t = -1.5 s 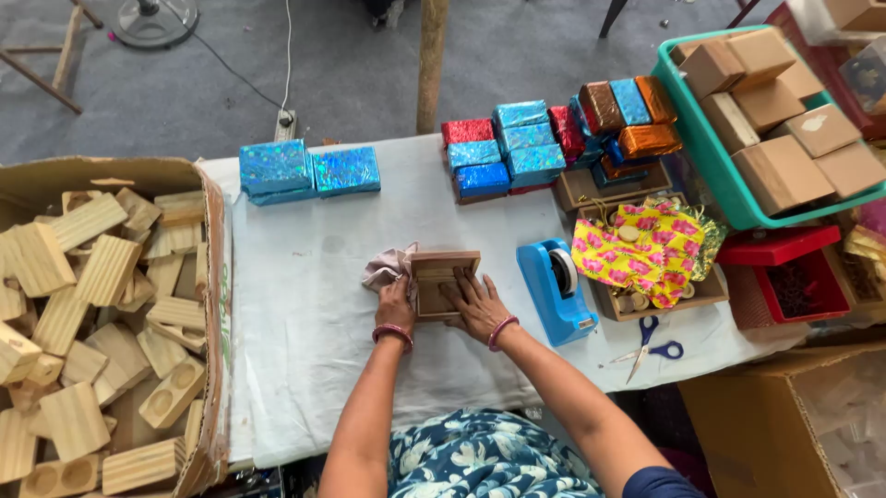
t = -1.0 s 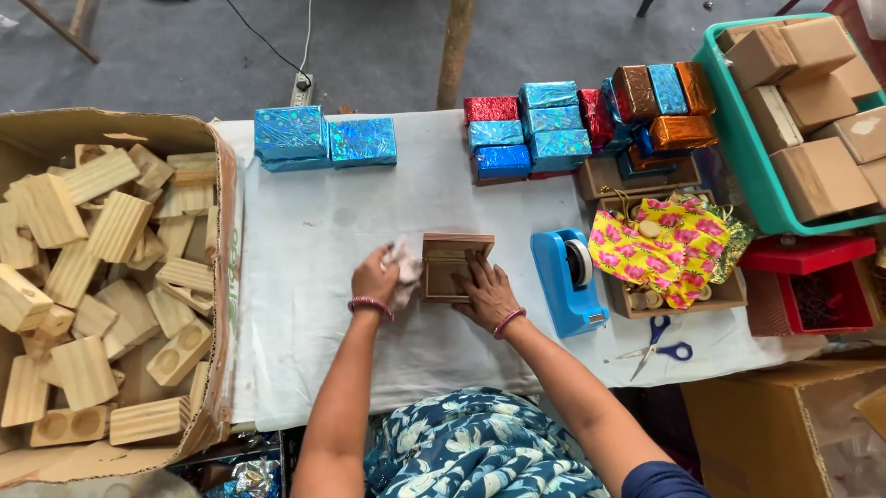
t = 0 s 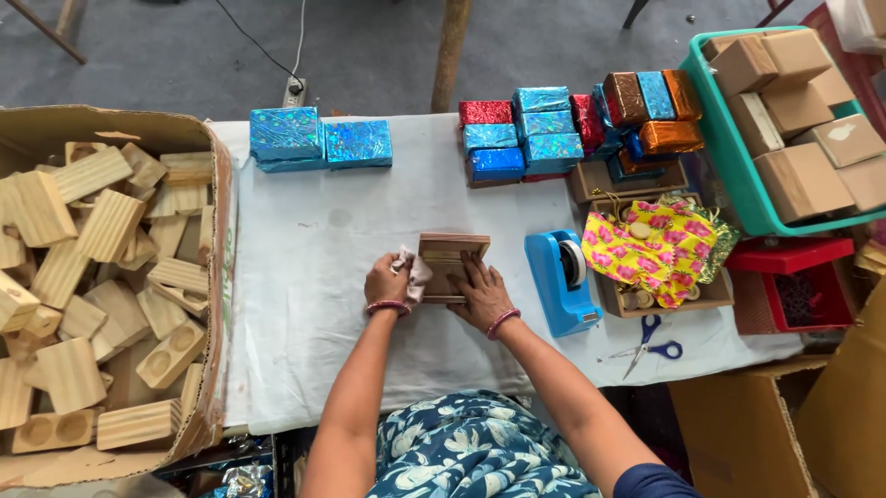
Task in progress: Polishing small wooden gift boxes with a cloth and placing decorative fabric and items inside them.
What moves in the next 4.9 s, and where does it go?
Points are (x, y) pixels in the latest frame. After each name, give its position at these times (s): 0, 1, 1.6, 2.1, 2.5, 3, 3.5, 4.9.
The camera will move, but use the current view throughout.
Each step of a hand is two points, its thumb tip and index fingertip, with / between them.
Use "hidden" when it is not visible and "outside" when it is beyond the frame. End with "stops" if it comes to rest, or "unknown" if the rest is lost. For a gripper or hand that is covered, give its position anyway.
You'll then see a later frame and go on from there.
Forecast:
pale pink polishing cloth: (413, 274) (444, 292) (491, 278) (471, 307) (447, 282) (450, 277) (447, 270) (451, 269)
left hand: (413, 264)/(402, 260) (431, 313)/(417, 283) (427, 307)/(420, 292) (426, 305)/(418, 296) (421, 306)/(411, 285) (425, 305)/(410, 276) (425, 305)/(409, 274) (425, 307)/(419, 281)
right hand: (450, 308)/(450, 275) (450, 298)/(443, 282) (492, 278)/(493, 264) (485, 316)/(472, 303) (419, 295)/(425, 271) (437, 293)/(423, 284) (430, 287)/(415, 272) (442, 293)/(432, 289)

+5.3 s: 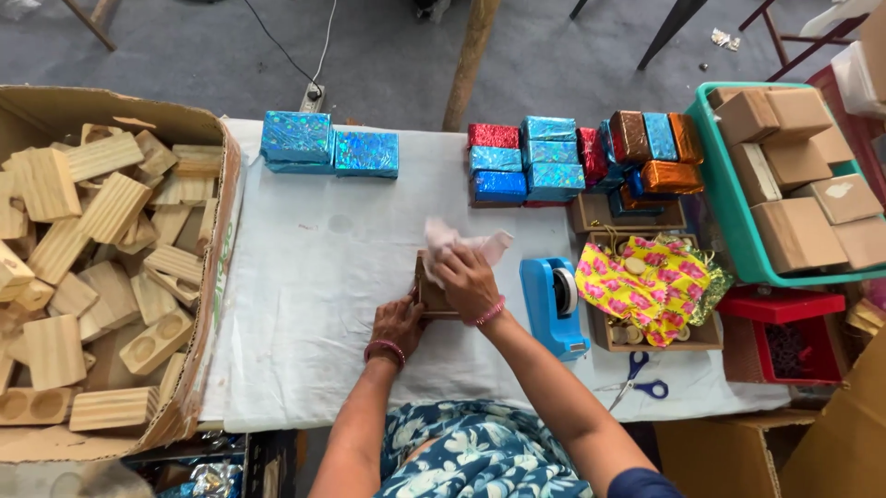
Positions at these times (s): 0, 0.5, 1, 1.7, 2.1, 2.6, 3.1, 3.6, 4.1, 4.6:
small hinged wooden box: (440, 286) (453, 284) (444, 263) (451, 258) (460, 287) (456, 282) (467, 278) (439, 260) (454, 274) (444, 260)
pale pink polishing cloth: (461, 246) (495, 271) (471, 284) (453, 276) (488, 238) (495, 267) (492, 262) (468, 274) (492, 248) (466, 266)
left hand: (424, 322)/(423, 305) (428, 322)/(425, 309) (440, 267)/(444, 265) (401, 253)/(451, 245) (444, 273)/(458, 262) (426, 263)/(458, 258) (487, 311)/(481, 296) (449, 266)/(454, 262) (457, 283)/(463, 274) (444, 275)/(456, 272)
right hand: (444, 275)/(436, 266) (497, 279)/(499, 266) (449, 316)/(446, 288) (427, 290)/(430, 260) (478, 237)/(482, 222) (462, 269)/(476, 247) (497, 245)/(476, 247) (465, 290)/(474, 272) (492, 253)/(502, 244) (478, 262)/(480, 245)

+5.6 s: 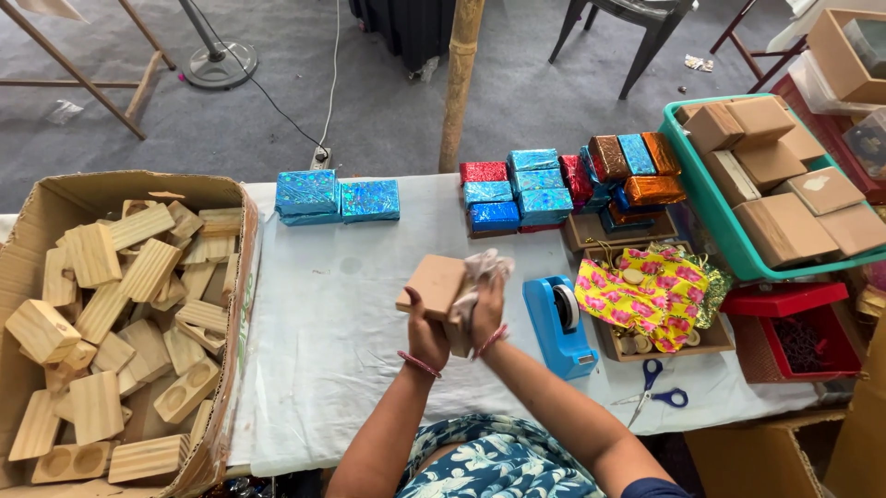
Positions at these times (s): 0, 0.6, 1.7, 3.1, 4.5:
small hinged wooden box: (439, 296) (435, 294) (449, 310) (431, 295) (458, 315)
pale pink polishing cloth: (483, 275) (489, 266) (473, 242) (456, 283) (471, 291)
left hand: (406, 289)/(440, 276) (386, 293)/(421, 276) (450, 306)/(457, 284) (439, 295)/(407, 258) (462, 336)/(438, 268)
right hand: (487, 273)/(496, 260) (489, 262)/(492, 252) (464, 248)/(459, 239) (466, 276)/(459, 288) (467, 268)/(464, 269)

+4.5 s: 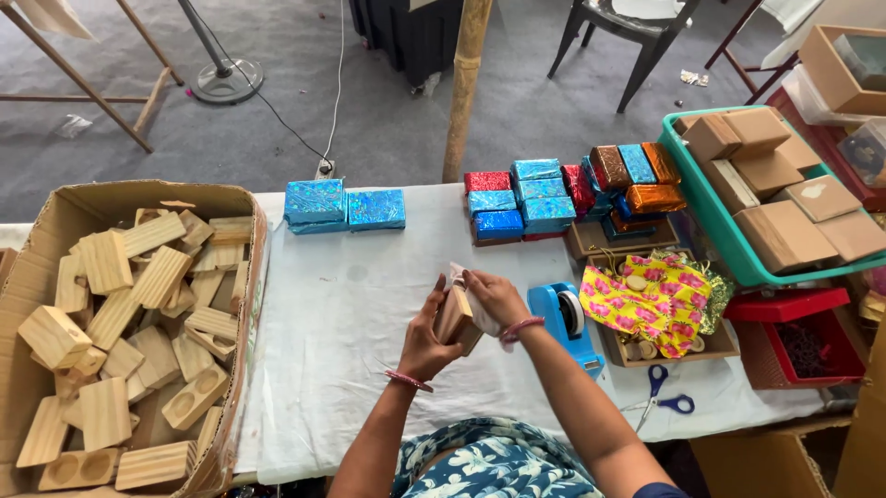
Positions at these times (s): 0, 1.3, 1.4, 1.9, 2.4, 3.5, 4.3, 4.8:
small hinged wooden box: (458, 318) (432, 286) (429, 288) (420, 284) (426, 284) (444, 308) (442, 291) (437, 314)
pale pink polishing cloth: (472, 295) (470, 289) (460, 295) (446, 301) (442, 299) (483, 287) (475, 300) (453, 289)
left hand: (462, 339)/(439, 271) (422, 296)/(409, 281) (411, 299)/(406, 283) (412, 298)/(427, 286) (408, 290)/(436, 288) (440, 298)/(451, 288) (458, 328)/(449, 307) (438, 299)/(451, 296)
right hand: (468, 272)/(465, 274) (457, 315)/(457, 300) (451, 319)/(447, 310) (445, 322)/(437, 298) (424, 308)/(434, 267) (460, 304)/(461, 289) (484, 279)/(463, 276) (464, 309)/(456, 294)

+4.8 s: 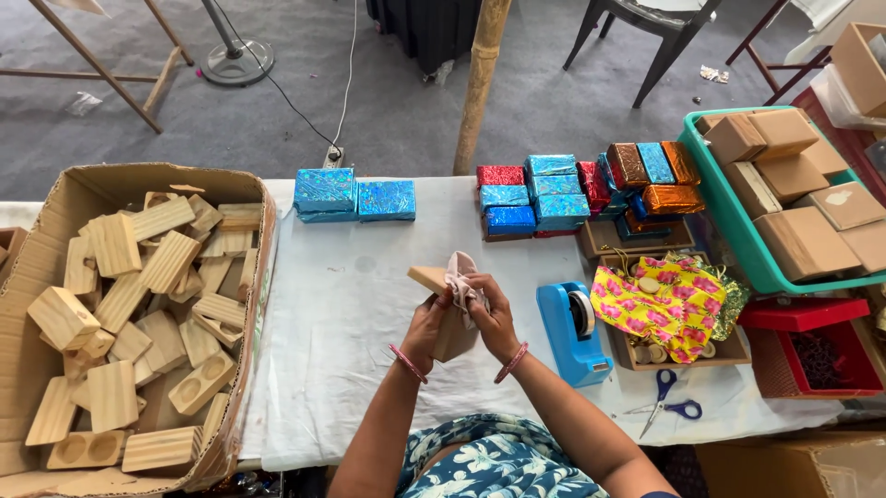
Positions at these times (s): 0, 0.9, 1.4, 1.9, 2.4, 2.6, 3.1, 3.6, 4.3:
small hinged wooden box: (444, 307) (439, 279) (449, 285) (448, 306) (471, 287) (469, 287) (456, 294) (463, 298) (473, 288)
pale pink polishing cloth: (462, 282) (468, 273) (469, 261) (485, 275) (468, 270) (474, 267) (459, 298) (464, 280) (463, 328)
left hand: (446, 291)/(459, 289) (437, 286)/(440, 274) (441, 287)/(451, 270) (440, 294)/(433, 287) (437, 289)/(443, 270) (452, 294)/(446, 272) (446, 298)/(430, 272) (458, 304)/(438, 275) (441, 292)/(440, 269)
right hand: (473, 303)/(465, 287) (479, 288)/(483, 268) (460, 302)/(460, 279) (483, 259)/(470, 266) (443, 302)/(438, 280) (452, 291)/(448, 271) (452, 311)/(454, 301) (446, 305)/(449, 287) (457, 294)/(449, 283)

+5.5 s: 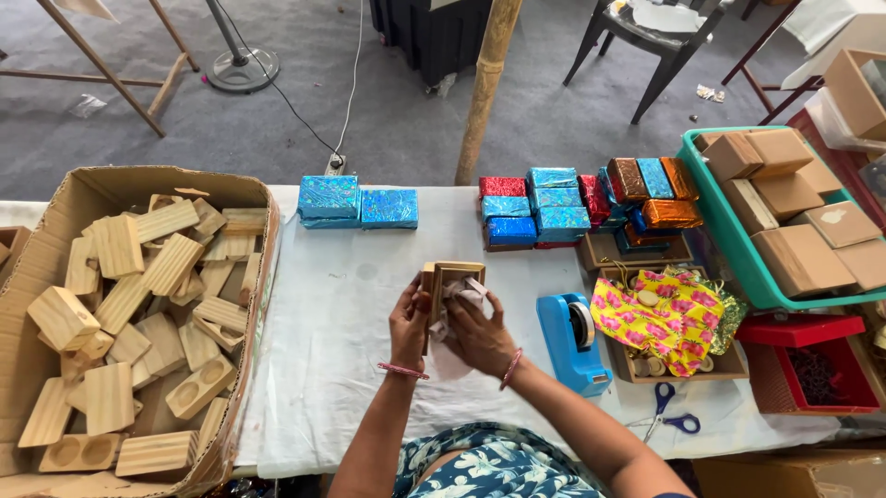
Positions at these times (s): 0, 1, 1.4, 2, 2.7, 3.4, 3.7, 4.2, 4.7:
small hinged wooden box: (451, 288) (467, 309) (469, 312) (481, 298) (476, 299) (451, 304) (434, 284) (451, 302) (472, 305)
pale pink polishing cloth: (457, 318) (498, 255) (482, 281) (491, 275) (502, 266) (455, 379) (480, 305) (485, 294) (482, 334)
left hand: (426, 296)/(424, 274) (485, 331)/(456, 286) (488, 337)/(461, 298) (502, 336)/(475, 293) (492, 333)/(468, 287) (464, 318)/(432, 290) (434, 292)/(405, 273) (445, 289)/(435, 270) (466, 314)/(446, 281)
right hand: (443, 335)/(449, 304) (478, 296)/(496, 254) (479, 297)/(492, 269) (481, 298)/(470, 282) (495, 278)/(513, 259) (458, 322)/(466, 317) (506, 293)/(509, 285) (454, 328)/(460, 314) (477, 301)/(478, 291)

